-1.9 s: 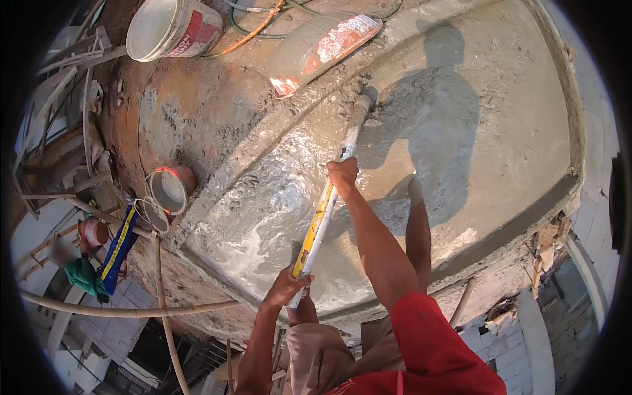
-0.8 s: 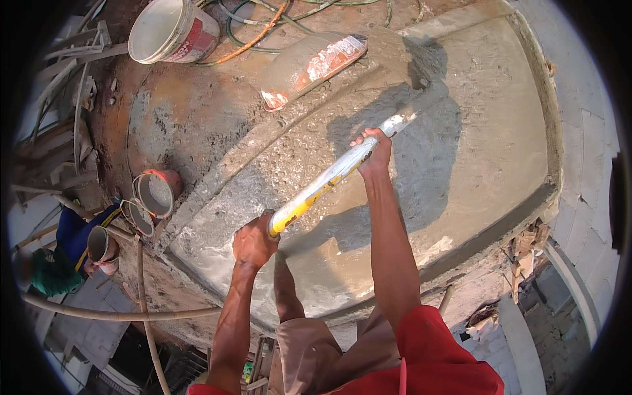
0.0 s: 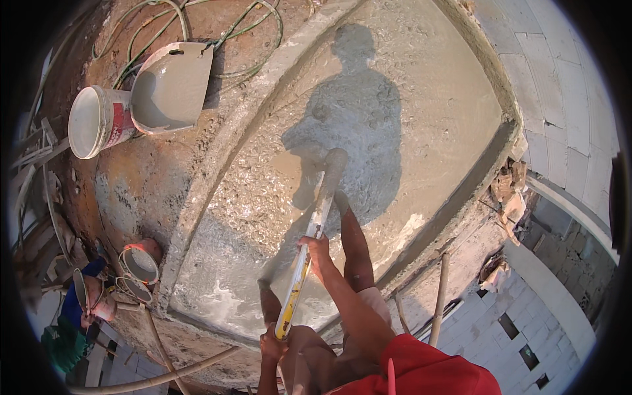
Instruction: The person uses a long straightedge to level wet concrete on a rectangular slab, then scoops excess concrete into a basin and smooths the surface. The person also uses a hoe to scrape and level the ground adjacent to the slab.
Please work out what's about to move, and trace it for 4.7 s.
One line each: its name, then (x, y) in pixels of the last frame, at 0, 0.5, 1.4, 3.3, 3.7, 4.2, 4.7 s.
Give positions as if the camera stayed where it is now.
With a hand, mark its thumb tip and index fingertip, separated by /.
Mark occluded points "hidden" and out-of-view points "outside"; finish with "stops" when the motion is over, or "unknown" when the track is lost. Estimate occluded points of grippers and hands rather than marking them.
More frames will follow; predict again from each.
hoe with white and yellow handle: (316, 227) (463, 110) (453, 99) (310, 195) (422, 41) (403, 55) (330, 154)
left hand: (290, 335)/(278, 326) (442, 177)/(434, 168) (322, 19)/(313, 27) (316, 221)/(308, 207) (431, 48)/(428, 48) (408, 53)/(402, 52) (332, 164)/(325, 162)
right hand: (299, 240)/(306, 232) (445, 118)/(444, 123) (443, 102)/(430, 116) (252, 303)/(257, 303) (379, 111)/(387, 110) (380, 112)/(387, 110) (305, 261)/(315, 251)

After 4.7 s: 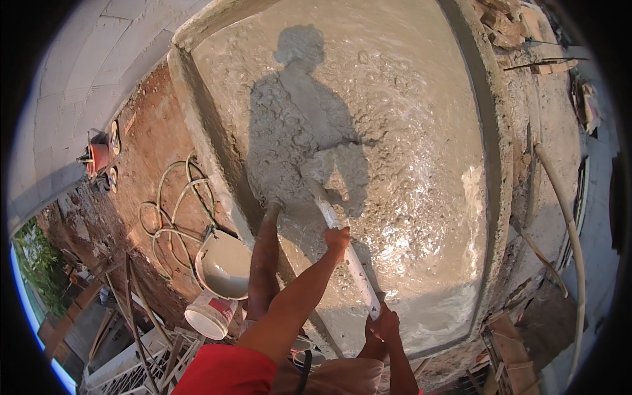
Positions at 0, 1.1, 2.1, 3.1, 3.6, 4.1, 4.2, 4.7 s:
hoe with white and yellow handle: (336, 229) (234, 84) (365, 259) (276, 136) (375, 282) (255, 108) (232, 92) (255, 143)
left hand: (348, 228)/(343, 231) (243, 81)/(232, 79) (373, 274)/(363, 268) (287, 143)/(277, 141) (387, 302)/(382, 303) (269, 113)/(260, 114) (247, 94)/(237, 93) (267, 143)/(262, 146)
right hand: (372, 323)/(381, 307) (236, 169)/(238, 168) (344, 356)/(349, 352) (267, 225)/(272, 225) (359, 364)/(363, 360) (244, 203)/(249, 200) (219, 167)/(223, 167) (250, 229)/(256, 227)

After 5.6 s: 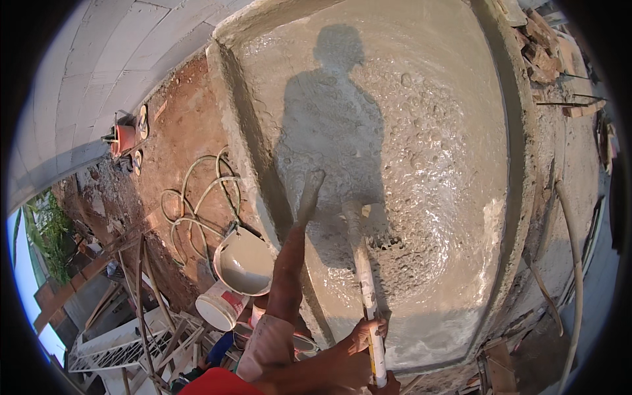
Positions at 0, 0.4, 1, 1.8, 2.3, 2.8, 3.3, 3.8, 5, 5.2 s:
hoe with white and yellow handle: (366, 281) (294, 90) (367, 195) (327, 169) (284, 136) (368, 241) (391, 315) (291, 167) (410, 324) (412, 300)
left hand: (383, 317)/(380, 316) (311, 89)/(311, 91) (384, 201)/(378, 204) (347, 208)/(329, 194) (291, 152)/(278, 140) (378, 267)/(363, 258) (401, 332)/(398, 332) (306, 177)/(293, 173) (415, 322)/(410, 324) (420, 299)/(415, 302)
right hand: (360, 373)/(370, 359) (366, 149)/(367, 135) (413, 279)/(419, 269) (338, 285)/(354, 275) (279, 193)/(275, 206) (372, 314)/(369, 324) outside/(377, 386) (284, 247)/(295, 248) (394, 389)/(405, 378) (391, 377)/(397, 361)

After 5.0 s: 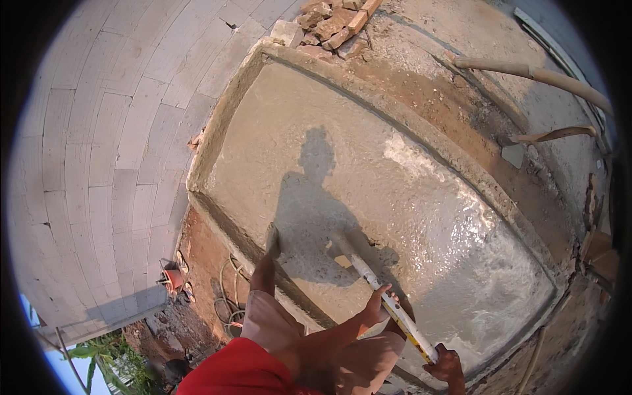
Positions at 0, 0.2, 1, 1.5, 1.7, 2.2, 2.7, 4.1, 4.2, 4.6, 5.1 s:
hoe with white and yellow handle: (377, 286) (338, 258) (254, 162) (343, 204) (384, 244) (265, 204) (248, 178) (227, 198) (234, 200) (317, 227) (323, 243)
left hand: (387, 284)/(385, 288) (345, 254)/(346, 259) (255, 159)/(257, 161) (358, 202)/(358, 206) (402, 246)/(405, 250) (277, 200)/(278, 202) (256, 174)/(260, 178) (234, 194)/(239, 197) (244, 197)/(250, 201) (337, 232)/(339, 240) (336, 234)/(340, 236)
right hand: (419, 369)/(433, 351) (387, 349)/(392, 332) (295, 166)/(292, 160) (406, 261)/(406, 249) (443, 319)/(445, 307) (333, 218)/(329, 209) (287, 182)/(286, 175) (250, 211)/(251, 204) (260, 215)/(261, 208) (363, 291)/(370, 277) (386, 293)/(390, 281)

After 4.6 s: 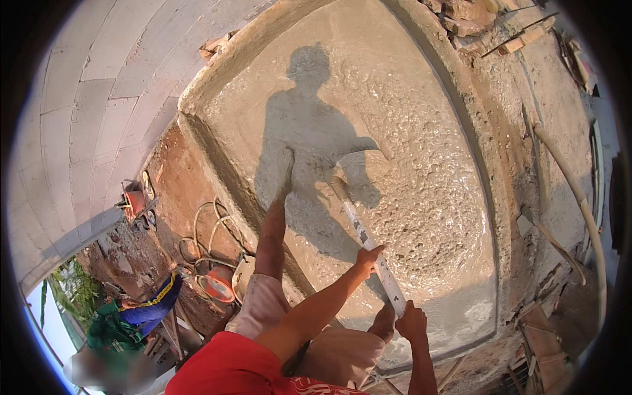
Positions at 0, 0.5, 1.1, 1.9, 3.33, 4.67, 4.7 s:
hoe with white and yellow handle: (361, 232) (359, 248) (301, 96) (426, 250) (384, 251) (306, 172) (315, 180)
left hand: (384, 247)/(378, 251) (387, 255)/(386, 253) (306, 86)/(308, 93) (442, 271)/(438, 272) (400, 265)/(385, 263) (315, 166)/(310, 175) (326, 178)/(319, 185)
right hand: (400, 322)/(408, 310) (417, 328)/(423, 319) (372, 108)/(368, 101) (441, 340)/(448, 332) (409, 328)/(414, 320) (350, 233)/(355, 222) (360, 245)/(365, 235)

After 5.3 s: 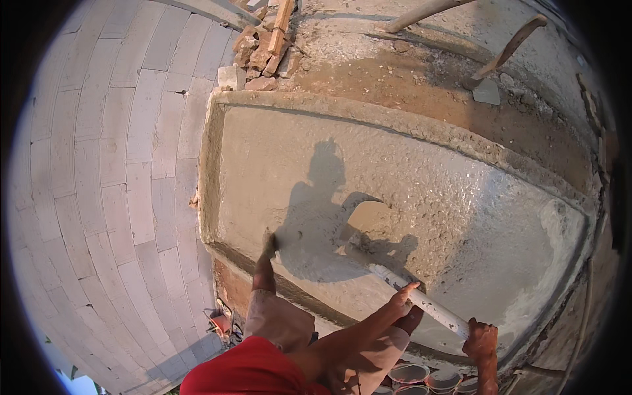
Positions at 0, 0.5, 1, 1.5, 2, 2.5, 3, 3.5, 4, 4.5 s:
hoe with white and yellow handle: (395, 283) (316, 210) (242, 196) (243, 161) (293, 158) (394, 235) (255, 164) (265, 142) (360, 192) (405, 262)
left hand: (415, 281)/(415, 283) (338, 205)/(340, 208) (249, 192)/(250, 193) (250, 156)/(254, 159) (309, 155)/(311, 159) (405, 241)/(408, 245) (267, 155)/(269, 157) (272, 137)/(275, 143) (376, 192)/(371, 200) (416, 294)/(421, 279)
right hand: (469, 337)/(470, 328) (418, 237)/(414, 226) (271, 169)/(267, 167) (277, 147)/(277, 145) (341, 184)/(346, 176) (451, 345)/(458, 330) (309, 153)/(305, 147) (305, 151)/(308, 146) (417, 251)/(422, 243) (429, 372)/(447, 361)

